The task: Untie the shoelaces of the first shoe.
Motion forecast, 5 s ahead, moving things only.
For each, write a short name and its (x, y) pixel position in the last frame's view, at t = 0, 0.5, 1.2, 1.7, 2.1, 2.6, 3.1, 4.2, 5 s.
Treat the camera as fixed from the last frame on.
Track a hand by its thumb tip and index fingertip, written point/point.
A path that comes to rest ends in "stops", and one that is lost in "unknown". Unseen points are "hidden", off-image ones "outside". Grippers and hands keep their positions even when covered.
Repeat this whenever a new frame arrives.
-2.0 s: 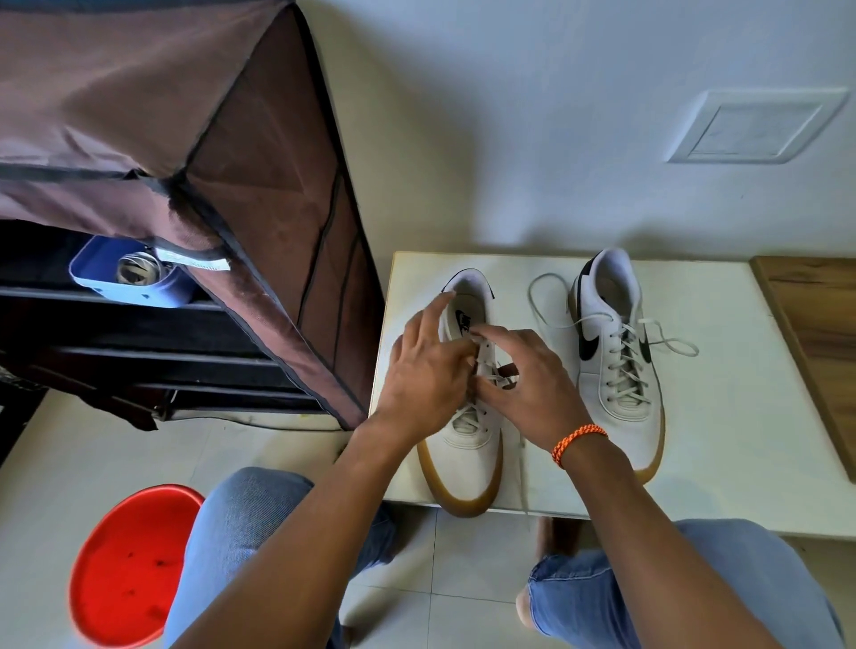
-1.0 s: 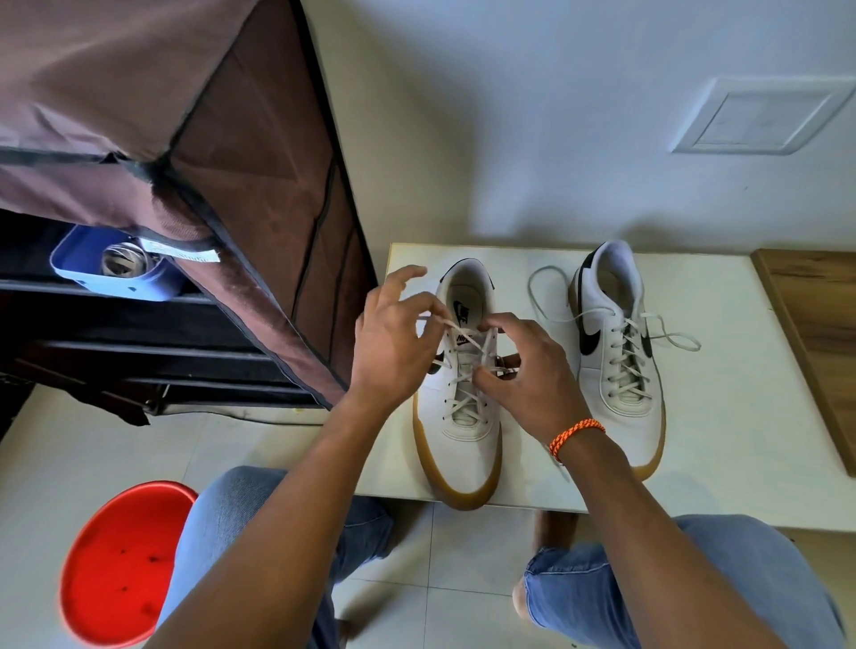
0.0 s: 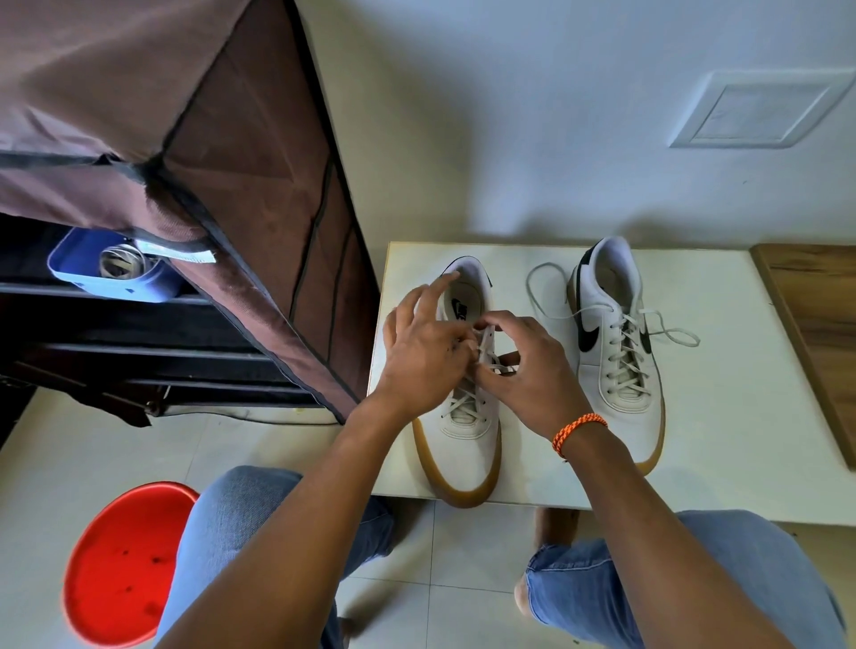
white shoelace: (465, 391) (466, 381) (466, 387) (465, 377) (466, 377) (460, 369) (458, 367) (459, 372) (456, 363)
left hand: (470, 343)/(480, 348) (465, 339)/(477, 341) (471, 345)/(482, 344) (468, 330)/(475, 330) (466, 327)/(459, 342) (442, 291)/(439, 300) (432, 301)/(452, 254) (440, 339)/(454, 338) (432, 336)/(461, 337)
right hand: (472, 361)/(479, 319) (476, 364)/(480, 321) (474, 361)/(480, 321) (476, 364)/(481, 322) (475, 365)/(480, 321) (473, 366)/(480, 325) (471, 365)/(479, 321) (474, 356)/(467, 342) (479, 334)/(475, 362)

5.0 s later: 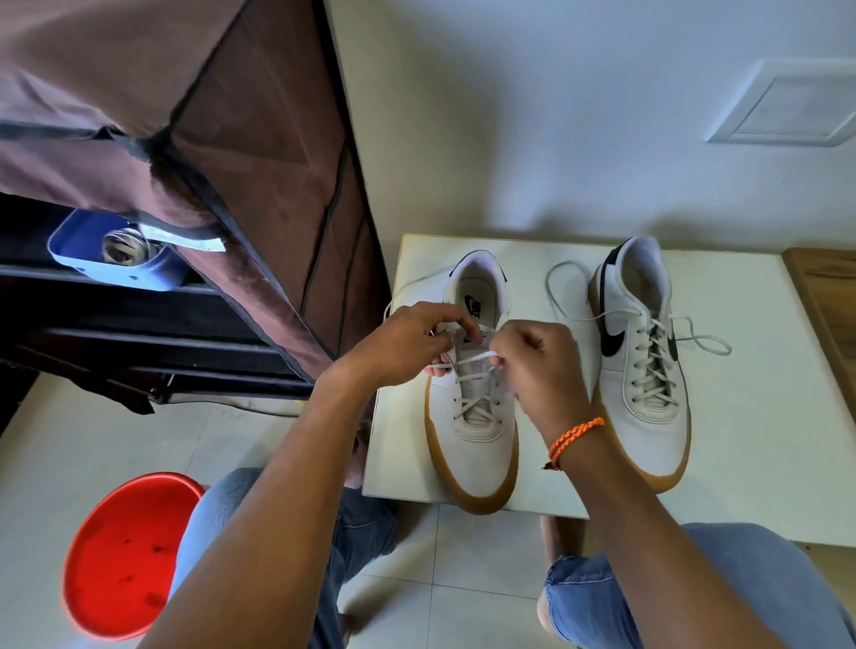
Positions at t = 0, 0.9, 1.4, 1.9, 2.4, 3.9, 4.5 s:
right hand: (499, 335)/(493, 365) (449, 352)/(461, 367) (520, 327)/(516, 325) (483, 340)/(484, 351) (470, 353)/(472, 365) (474, 349)/(466, 339) (464, 358)/(460, 352)

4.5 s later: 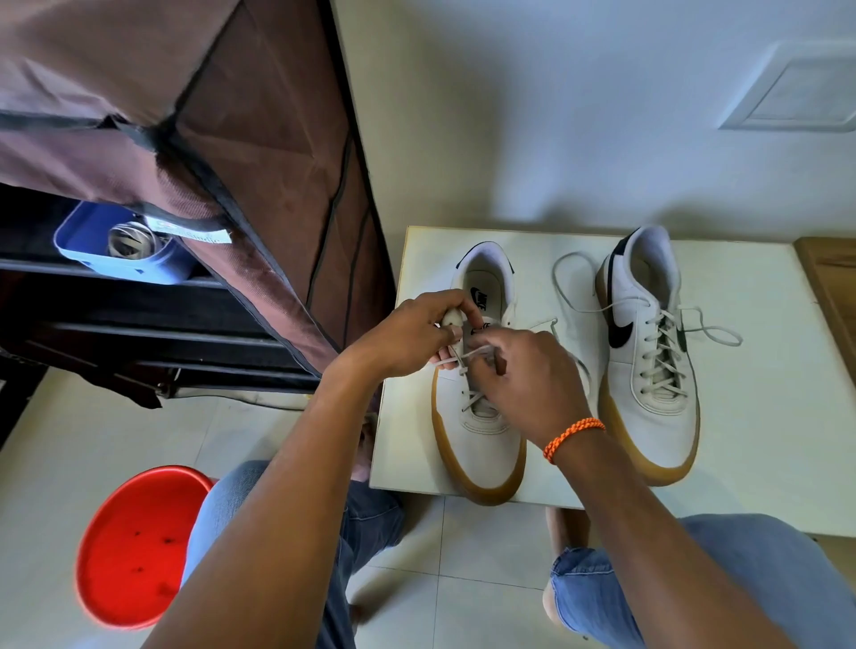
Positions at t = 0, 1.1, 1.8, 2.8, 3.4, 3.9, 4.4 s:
white shoelace: (467, 356) (502, 360) (475, 344) (477, 313) (475, 366) (482, 369) (483, 359)
left hand: (451, 333)/(476, 330) (500, 364)/(492, 355) (410, 243)/(412, 253) (470, 330)/(474, 314) (421, 309)/(425, 282) (487, 341)/(491, 343) (471, 334)/(477, 344)
right hand: (471, 350)/(467, 345) (538, 330)/(521, 307) (525, 325)/(527, 336) (495, 316)/(492, 312) (473, 390)/(494, 301) (467, 380)/(499, 290) (465, 383)/(500, 293)

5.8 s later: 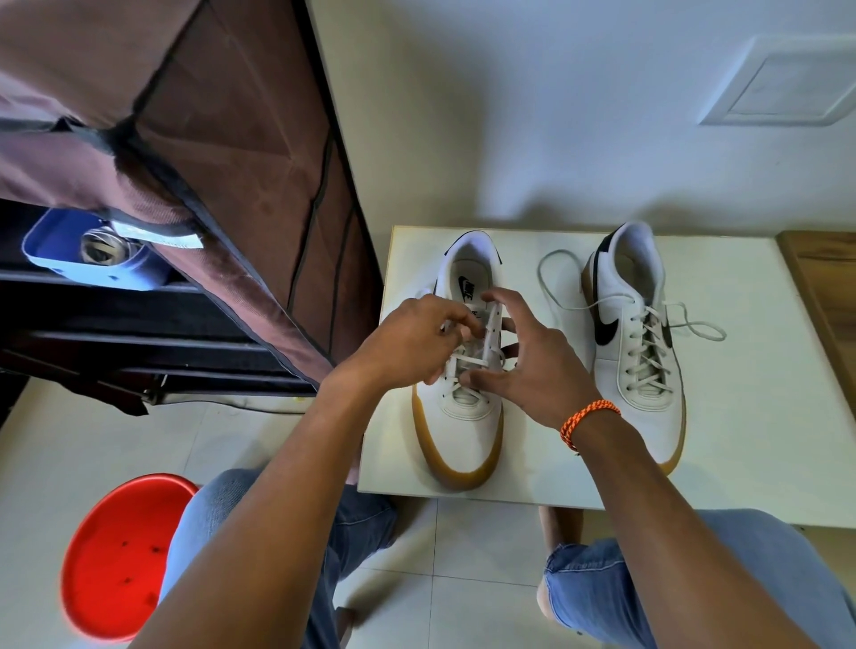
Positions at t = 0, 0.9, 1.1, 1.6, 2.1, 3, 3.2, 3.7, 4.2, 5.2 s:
white shoelace: (469, 360) (471, 361) (470, 360) (472, 363) (464, 355) (470, 362) (470, 359) (474, 362) (465, 349) (467, 342)
left hand: (461, 327)/(471, 343) (473, 336)/(487, 336) (464, 337)/(477, 345) (470, 346)/(480, 356) (430, 288)/(445, 302) (469, 334)/(477, 351) (464, 328)/(470, 344) (465, 332)/(459, 353) (441, 307)/(442, 331) (459, 309)/(467, 318)
right hand: (456, 379)/(486, 291) (458, 379)/(485, 293) (458, 379)/(484, 291) (456, 377)/(484, 292) (460, 380)/(484, 295) (458, 379)/(484, 293) (457, 379)/(485, 290) (457, 376)/(494, 328) (458, 366)/(475, 334) (492, 314)/(486, 311)

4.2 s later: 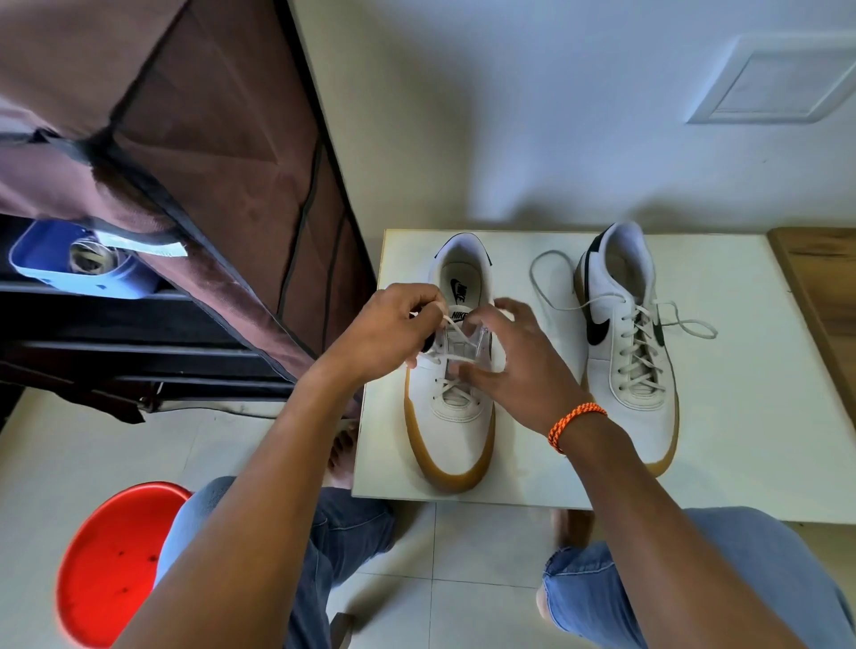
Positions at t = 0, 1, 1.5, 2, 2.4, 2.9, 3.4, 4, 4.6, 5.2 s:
white shoelace: (456, 351) (458, 344) (455, 319) (474, 299) (470, 302) (513, 330) (490, 275) (505, 305) (510, 319) (512, 372)
left hand: (432, 309)/(433, 333) (450, 311)/(458, 320) (435, 299)/(437, 300) (469, 287)/(488, 278) (455, 280)/(464, 269) (468, 342)/(457, 346) (397, 256)/(408, 255) (354, 253)/(373, 259) (386, 276)/(390, 279) (424, 306)/(430, 276)
right hand: (450, 368)/(466, 336) (483, 315)/(477, 313) (514, 292)/(515, 306) (502, 309)/(488, 315) (498, 295)/(483, 308) (568, 269)/(568, 275) (577, 276)/(550, 278) (634, 272)/(617, 263) (689, 236)/(708, 183) (584, 270)/(583, 248)

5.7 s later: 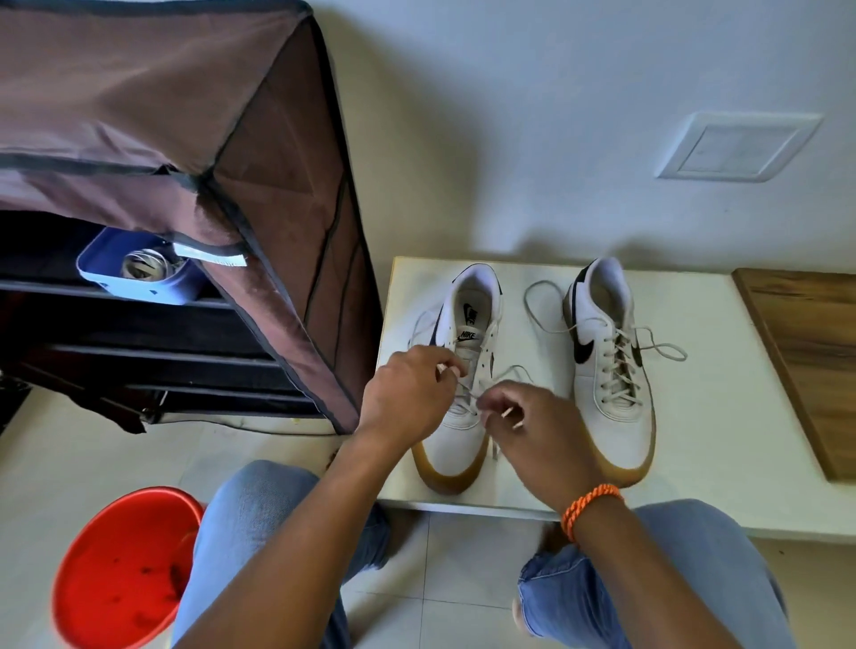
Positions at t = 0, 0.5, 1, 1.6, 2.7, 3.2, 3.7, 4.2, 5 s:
white shoelace: (468, 400) (477, 394) (472, 394) (479, 397) (462, 383) (470, 395) (477, 394) (469, 382) (479, 391)
left hand: (448, 364)/(464, 365) (467, 381)/(472, 391) (468, 363)/(462, 388) (474, 379)/(478, 383) (422, 332)/(436, 341) (464, 361)/(474, 373) (469, 372)/(478, 386) (454, 347)/(474, 348) (474, 375)/(480, 389)
right hand: (486, 413)/(476, 406) (464, 394)/(482, 377) (476, 398)/(498, 367) (471, 393)/(503, 358) (473, 394)/(504, 362) (472, 392)/(503, 363) (473, 393)/(490, 386) (473, 391)/(498, 377) (474, 388)/(492, 378)

